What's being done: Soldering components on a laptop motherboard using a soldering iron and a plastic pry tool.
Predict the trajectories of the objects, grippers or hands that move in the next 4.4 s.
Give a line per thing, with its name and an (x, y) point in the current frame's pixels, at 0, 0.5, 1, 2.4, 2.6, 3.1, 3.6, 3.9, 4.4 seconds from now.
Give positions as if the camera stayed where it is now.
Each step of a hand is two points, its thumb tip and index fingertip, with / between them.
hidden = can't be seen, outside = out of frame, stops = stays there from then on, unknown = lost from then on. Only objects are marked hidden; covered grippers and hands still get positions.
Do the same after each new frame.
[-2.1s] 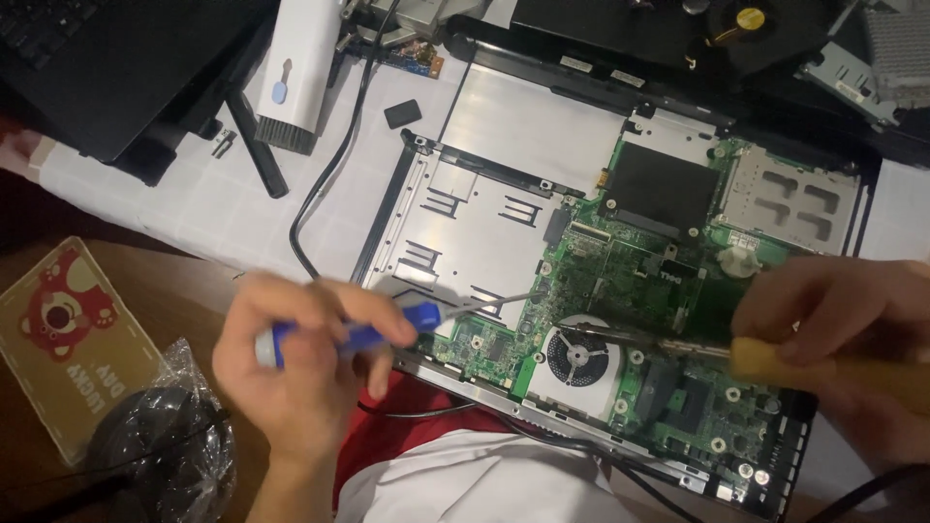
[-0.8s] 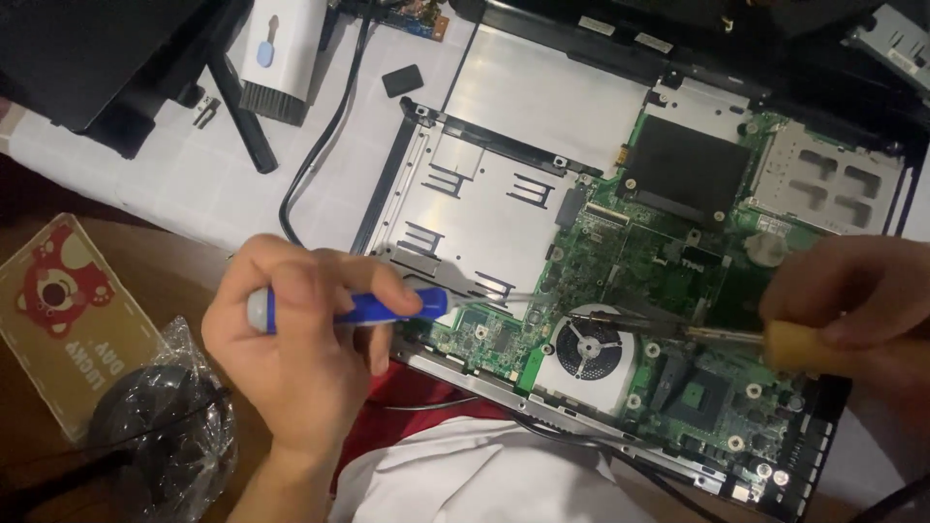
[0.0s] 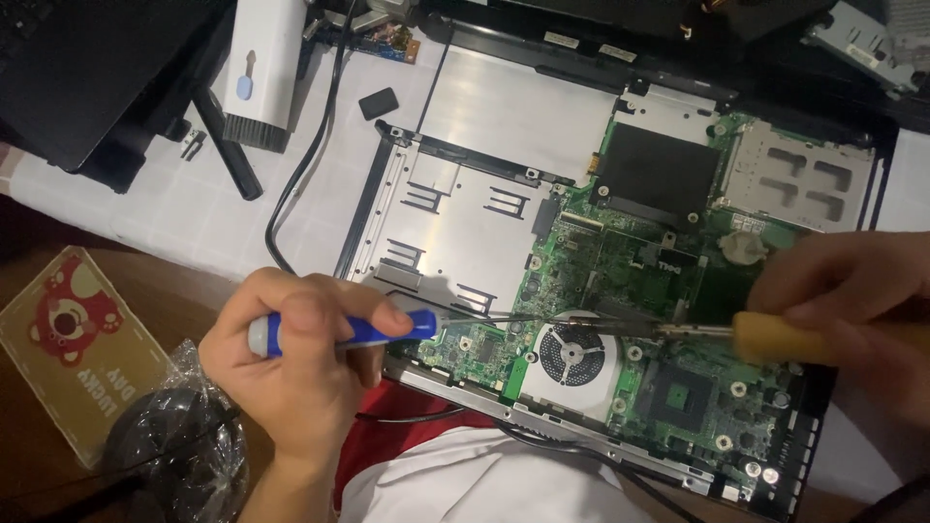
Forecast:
blue-handled screwdriver: (414, 325) (410, 327) (413, 313) (411, 305) (409, 305) (405, 307) (392, 314) (400, 315) (440, 325)
soldering iron with yellow wooden handle: (764, 337) (764, 336) (765, 335) (767, 317) (760, 304) (774, 310) (755, 310) (758, 310) (765, 314)
left hand: (315, 287)/(349, 325) (305, 291)/(340, 327) (326, 250)/(358, 295) (313, 238)/(347, 289) (311, 238)/(345, 291) (294, 249)/(333, 306) (271, 246)/(319, 304) (282, 254)/(325, 308) (378, 336)/(384, 335)
right hand: (804, 323)/(792, 325) (806, 315)/(799, 323) (810, 323)/(794, 325) (799, 367)/(776, 331) (805, 332)/(772, 296) (804, 312)/(781, 341) (799, 344)/(756, 335) (827, 357)/(771, 288) (776, 305)/(794, 351)

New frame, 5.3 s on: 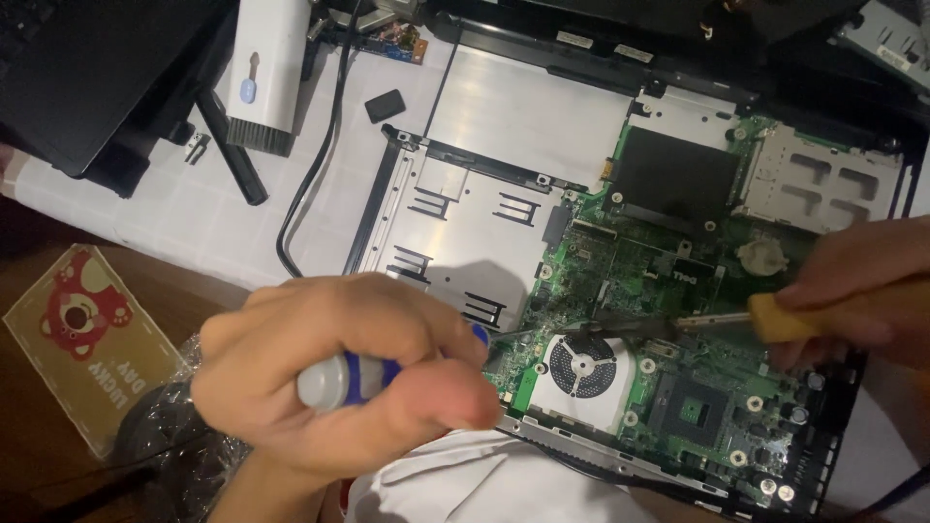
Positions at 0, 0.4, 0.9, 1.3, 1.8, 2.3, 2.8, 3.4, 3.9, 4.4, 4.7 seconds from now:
blue-handled screwdriver: (381, 372) (404, 313) (390, 310) (393, 313) (392, 314) (393, 315) (394, 313) (410, 319) stops
soldering iron with yellow wooden handle: (776, 317) (758, 314) (762, 316) (761, 318) (760, 319) (761, 318) (760, 318) (758, 317) (757, 315) (758, 314) (766, 308)
left hand: (487, 397)/(434, 373) (311, 281)/(348, 309) (258, 254)/(304, 312) (274, 252)/(317, 315) (283, 254)/(324, 308) (284, 252)/(317, 312) (279, 253)/(319, 313) (312, 277)/(342, 303) (313, 284)/(340, 312) (302, 271)/(336, 315) (299, 269)/(332, 318)
right hand: (844, 347)/(766, 295) (807, 343)/(741, 298) (839, 352)/(763, 297) (838, 364)/(765, 297) (828, 352)/(767, 301) (835, 345)/(767, 293) (825, 360)/(760, 299) (827, 342)/(761, 292) (810, 318)/(755, 294) (843, 348)/(758, 291) (840, 316)/(762, 277)

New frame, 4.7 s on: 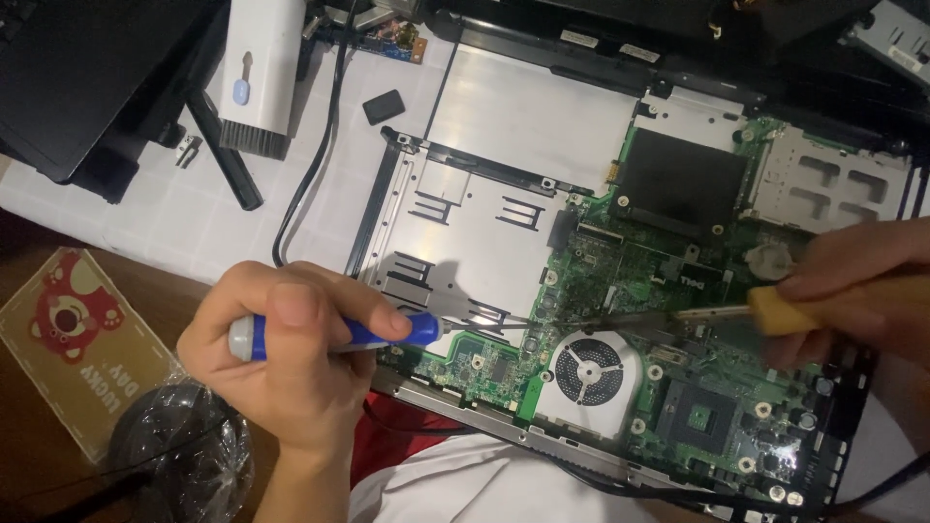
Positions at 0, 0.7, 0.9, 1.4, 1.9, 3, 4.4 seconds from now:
soldering iron with yellow wooden handle: (776, 311) (787, 322) (787, 329) (790, 367) (793, 389) (783, 347) (774, 344)
left hand: (301, 282)/(334, 330) (318, 290)/(346, 323) (317, 287)/(345, 321) (309, 286)/(347, 324) (309, 284)/(342, 330) (309, 286)/(343, 326) (315, 303)/(344, 328)
right hand: (852, 319)/(771, 279) (830, 319)/(780, 290) (829, 321)/(788, 298) (760, 338)/(768, 368) (802, 449)/(777, 443) (874, 400)/(782, 351) (857, 395)/(776, 340)

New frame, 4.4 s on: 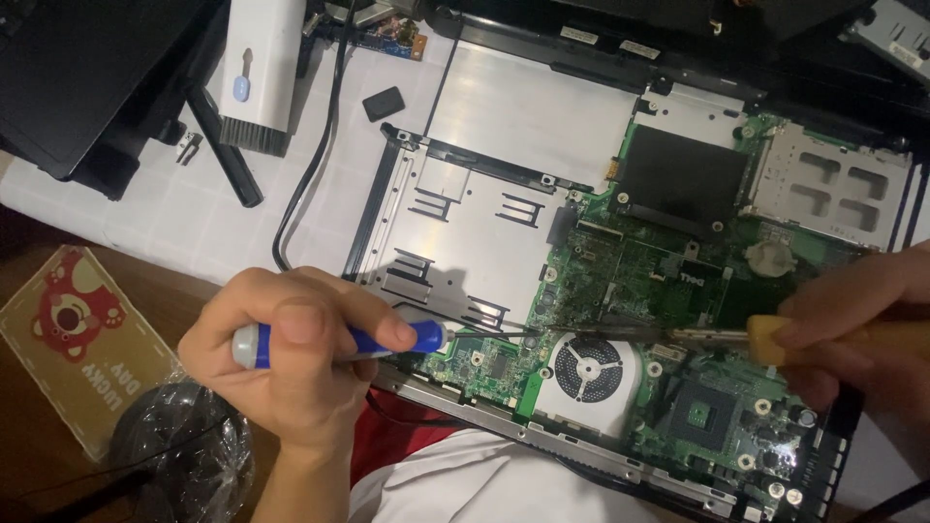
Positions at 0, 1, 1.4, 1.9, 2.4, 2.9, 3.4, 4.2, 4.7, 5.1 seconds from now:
blue-handled screwdriver: (421, 337) (406, 337) (408, 336) (424, 352) (456, 371) (430, 372) stops
soldering iron with yellow wooden handle: (773, 340) (772, 407) (771, 391) (768, 390) (766, 369) (775, 332) (776, 319) (711, 187) (712, 185) (720, 201)
left hand: (312, 296)/(342, 322) (269, 302)/(307, 359) (268, 306)/(308, 362) (310, 351)/(348, 374) (422, 388)/(425, 399) (346, 403)/(369, 398) (335, 394)/(363, 380) (329, 344)/(354, 364) (318, 342)/(350, 385) (328, 350)/(356, 364)
right hand: (856, 390)/(775, 335) (740, 416)/(840, 465) (794, 391)/(781, 376) (780, 377)/(772, 380) (814, 360)/(772, 364) (808, 286)/(795, 337) (794, 311)/(798, 287) (703, 74)/(679, 164) (710, 73)/(684, 168) (727, 79)/(699, 161)

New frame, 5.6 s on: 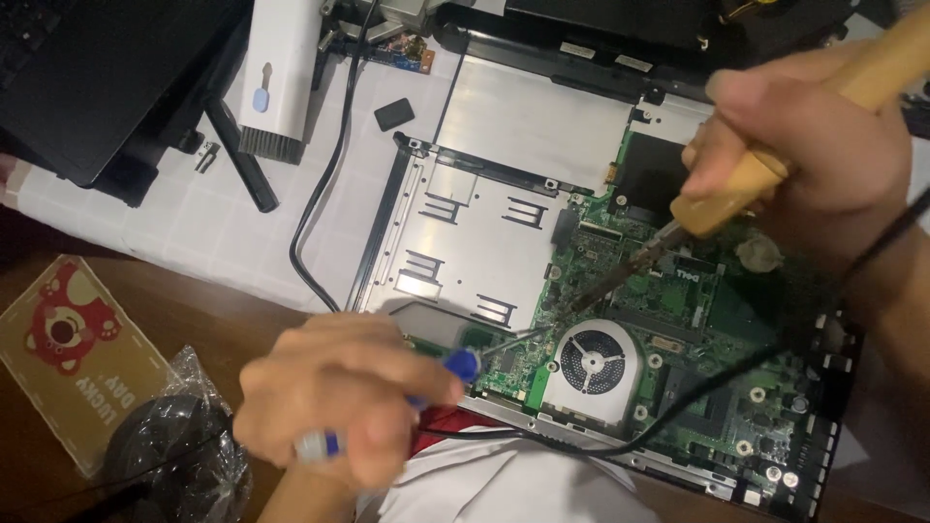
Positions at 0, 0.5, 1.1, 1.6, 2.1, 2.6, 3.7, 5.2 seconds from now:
blue-handled screwdriver: (458, 368) (437, 378) (435, 383) (446, 374) (451, 371) (446, 371) (441, 379) (437, 377)
soldering iron with yellow wooden handle: (712, 202) (714, 314) (734, 457) (736, 464) (746, 467) (740, 465) (768, 350) (763, 343)
left hand: (390, 401)/(418, 409) (351, 417)/(389, 414) (362, 422)/(391, 419) (370, 415)/(384, 430) (360, 396)/(386, 427) (358, 399)/(383, 423) (351, 419)/(386, 413) (341, 406)/(372, 400)
right hand: (719, 92)/(693, 172) (652, 296)/(726, 297) (719, 480)/(755, 476) (732, 498)/(815, 500) (782, 488)/(797, 514) (744, 498)/(778, 501) (797, 390)/(770, 349) (760, 359)/(788, 310)

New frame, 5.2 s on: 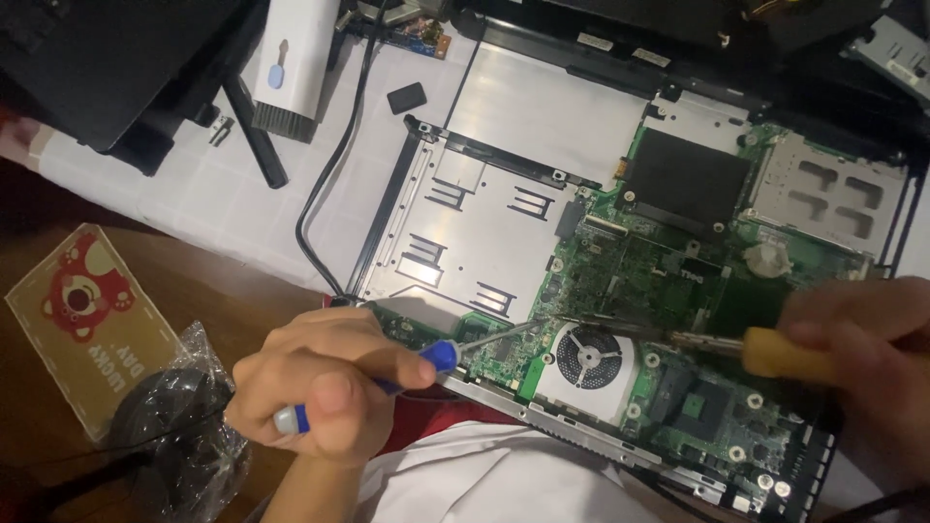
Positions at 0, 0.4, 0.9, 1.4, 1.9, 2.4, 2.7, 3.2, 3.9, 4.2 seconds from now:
blue-handled screwdriver: (436, 359) (443, 379) (457, 379) (483, 443) (463, 421) (493, 430) (503, 438) (527, 462) (435, 376) (431, 375)
soldering iron with yellow wooden handle: (772, 353) (767, 379) (763, 396) (768, 390) (768, 381) (774, 383) (770, 382) (769, 374) stops
left hand: (339, 378)/(370, 377) (350, 408)/(384, 401) (359, 388)/(382, 420) (478, 478)/(489, 482) (415, 452)/(437, 480) (481, 484)/(489, 517) (512, 483)/(512, 500) (560, 495)/(554, 493) (334, 399)/(363, 423) (321, 413)/(359, 436)
right hand: (767, 369)/(800, 320) (830, 359)/(802, 372) (805, 382)/(796, 405) (810, 370)/(793, 396) (798, 364)/(797, 388) (817, 364)/(788, 381) (821, 372)/(784, 382) (830, 357)/(792, 362) (834, 349)/(800, 359) (844, 343)/(798, 351)

